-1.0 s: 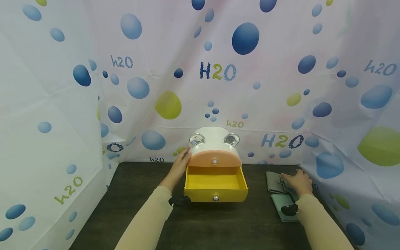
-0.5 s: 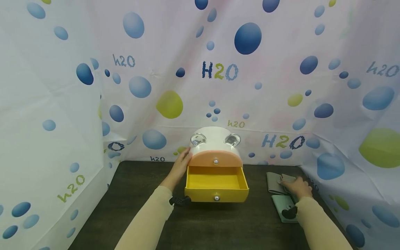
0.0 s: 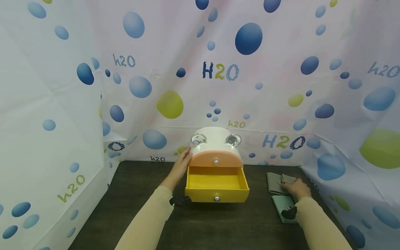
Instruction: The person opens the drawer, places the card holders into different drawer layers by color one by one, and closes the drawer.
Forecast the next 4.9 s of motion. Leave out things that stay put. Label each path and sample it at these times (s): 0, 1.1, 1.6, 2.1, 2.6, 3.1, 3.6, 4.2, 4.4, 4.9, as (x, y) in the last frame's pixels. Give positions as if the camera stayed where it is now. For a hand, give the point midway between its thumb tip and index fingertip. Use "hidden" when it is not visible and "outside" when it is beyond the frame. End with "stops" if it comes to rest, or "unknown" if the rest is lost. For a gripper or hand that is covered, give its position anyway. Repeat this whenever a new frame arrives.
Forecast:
gray card holder: (291, 181) hidden (293, 182) (294, 179) (296, 175) (297, 170) (297, 161) (293, 154) (290, 152) (282, 150)

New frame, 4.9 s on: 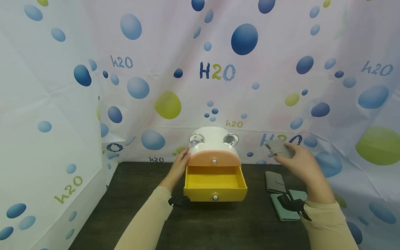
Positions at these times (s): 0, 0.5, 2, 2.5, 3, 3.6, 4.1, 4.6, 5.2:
gray card holder: (279, 149) (269, 150) (246, 155) (238, 158) (233, 162) (227, 166) (224, 169) (222, 172) (223, 184)
right hand: (281, 150) (271, 150) (247, 155) (238, 159) (232, 162) (226, 167) (223, 171) (221, 174) (219, 175)

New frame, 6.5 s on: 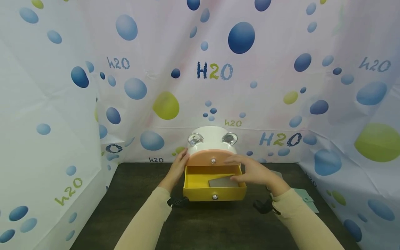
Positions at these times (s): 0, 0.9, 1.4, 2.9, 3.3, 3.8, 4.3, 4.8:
right hand: (227, 171) (235, 169) (241, 166) (265, 164) (269, 162) (273, 161) (275, 163) (277, 166)

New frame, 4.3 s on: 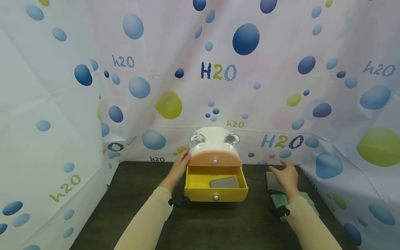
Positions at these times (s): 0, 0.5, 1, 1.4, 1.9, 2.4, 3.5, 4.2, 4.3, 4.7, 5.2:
gray card holder: (273, 183) (273, 183) (273, 183) (275, 180) (275, 179) (274, 182) (270, 178) (267, 177) (267, 176) (266, 170) (267, 159)
right hand: (276, 164) (278, 168) (279, 173) (279, 177) (278, 180) (276, 183) (269, 183) (268, 180) (268, 179) (267, 173) (269, 165)

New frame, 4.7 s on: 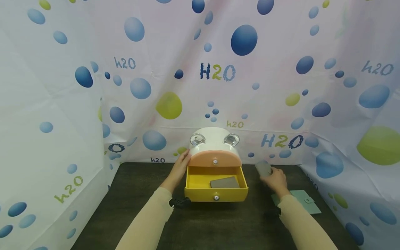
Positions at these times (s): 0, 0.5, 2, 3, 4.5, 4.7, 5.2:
gray card holder: (264, 170) (265, 160) (270, 148) (262, 144) (239, 155) (236, 158) (228, 165)
right hand: (267, 174) (269, 166) (272, 150) (263, 145) (239, 155) (235, 158) (227, 165)

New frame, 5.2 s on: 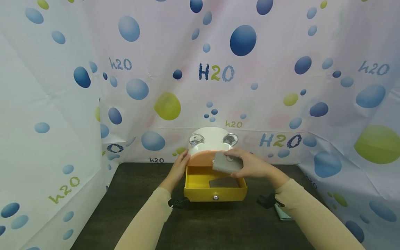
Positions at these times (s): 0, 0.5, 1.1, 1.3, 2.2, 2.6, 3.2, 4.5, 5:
gray card holder: (227, 164) (223, 169) (220, 181) stops
right hand: (226, 164) (223, 170) (220, 172) (220, 172) (222, 174) (224, 175) (223, 181) (218, 202) (214, 202)

